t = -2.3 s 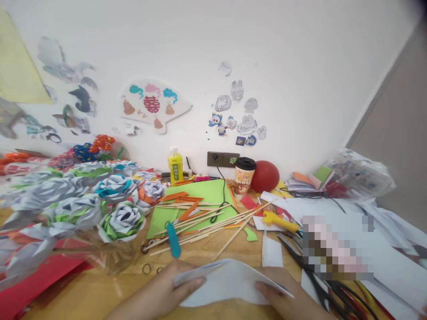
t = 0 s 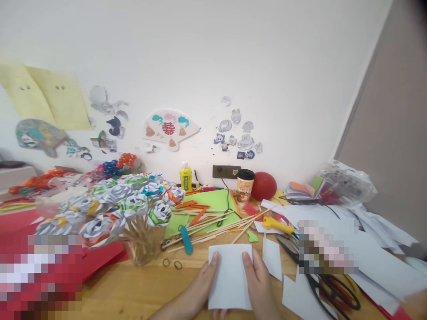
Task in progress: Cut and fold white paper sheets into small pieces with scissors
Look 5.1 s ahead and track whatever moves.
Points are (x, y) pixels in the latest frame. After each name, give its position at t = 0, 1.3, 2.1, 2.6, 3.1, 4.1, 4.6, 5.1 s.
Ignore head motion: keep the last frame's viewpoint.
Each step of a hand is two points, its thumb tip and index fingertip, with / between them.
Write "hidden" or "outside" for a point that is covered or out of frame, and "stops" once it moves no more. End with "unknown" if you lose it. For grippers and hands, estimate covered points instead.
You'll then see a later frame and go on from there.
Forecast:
folded white paper sheet: (230, 276) (228, 282) (228, 299) (228, 291) (232, 292) (223, 276) (234, 269) (242, 263)
left hand: (217, 253)/(234, 275) (219, 251)/(218, 242) (239, 259)/(239, 248) (237, 254)/(237, 243) (236, 252)/(237, 242) (223, 236)/(224, 229) (230, 250)/(234, 245) (233, 244)/(235, 238)
right hand: (243, 254)/(238, 250) (243, 252)/(237, 259) (236, 256)/(235, 270) (235, 254)/(235, 263) (237, 251)/(236, 260) (237, 258)/(230, 254) (248, 249)/(243, 250) (257, 242)/(253, 235)

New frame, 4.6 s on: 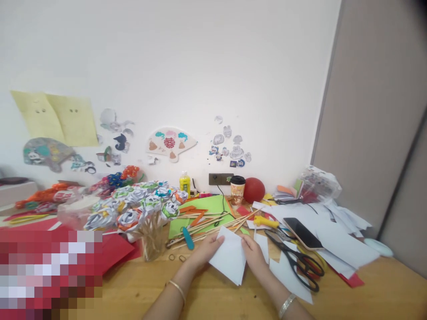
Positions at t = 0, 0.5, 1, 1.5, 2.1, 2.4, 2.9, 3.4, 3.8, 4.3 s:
folded white paper sheet: (230, 255) (236, 250) (238, 230) (227, 237) (229, 235) (228, 232) (229, 240) (231, 235) (233, 240) (232, 244)
left hand: (226, 241)/(229, 238) (229, 235)/(230, 232) (232, 242)/(233, 229) (237, 254)/(234, 225) (228, 247)/(222, 222) (214, 229)/(215, 223) (218, 233)/(218, 227) (218, 234)/(220, 230) (218, 233)/(218, 236) (219, 243)/(219, 249)
right hand: (240, 237)/(237, 240) (247, 231)/(245, 229) (245, 232)/(241, 224) unknown

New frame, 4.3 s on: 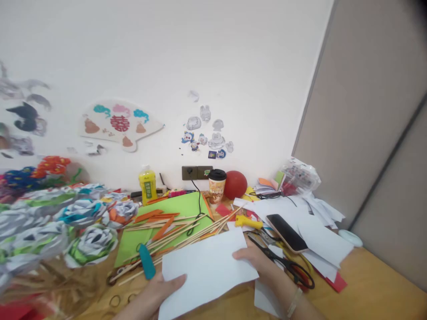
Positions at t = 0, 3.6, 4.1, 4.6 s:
folded white paper sheet: (207, 271) (190, 244) (191, 288) (189, 290)
black-handled scissors: (284, 262) (230, 271) (222, 266) (222, 266)
left hand: (188, 277)/(188, 281) (170, 257)/(170, 268) (190, 282)/(194, 278) (168, 278)/(192, 272)
right hand: (233, 251)/(226, 250) (255, 278)/(240, 260) (211, 302)/(202, 275) (205, 305)/(193, 283)

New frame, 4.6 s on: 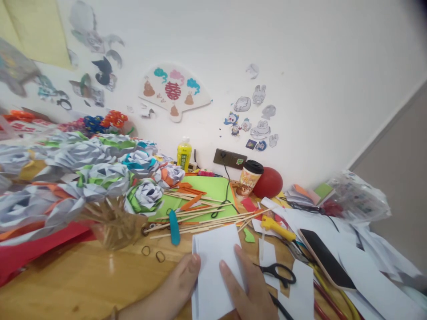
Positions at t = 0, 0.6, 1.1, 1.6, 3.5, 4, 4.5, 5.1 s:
folded white paper sheet: (217, 271) (220, 272) (228, 285) (236, 297) (216, 272) (218, 270) (220, 267) (225, 265)
left hand: (202, 251)/(219, 254) (221, 258)/(220, 272) (225, 275)/(226, 274) (221, 294)/(225, 281) (205, 249)/(220, 269) (212, 247)/(219, 261) unknown
right hand: (228, 292)/(222, 266) (244, 284)/(240, 253) (249, 265)/(244, 280) (256, 263)/(257, 289) (230, 306)/(236, 251) (248, 293)/(235, 254) (247, 287)/(238, 253) (238, 286)/(239, 256)

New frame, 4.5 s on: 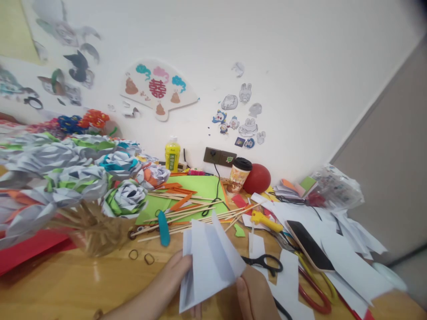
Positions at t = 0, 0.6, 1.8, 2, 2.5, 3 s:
folded white paper sheet: (209, 264) (215, 261) (224, 249) (223, 249) (203, 227) (196, 218)
right hand: (235, 280)/(227, 249) (227, 280)/(229, 252) (245, 264)/(242, 260) (257, 246)/(252, 237) (266, 275)/(259, 265) (274, 285)/(255, 257)

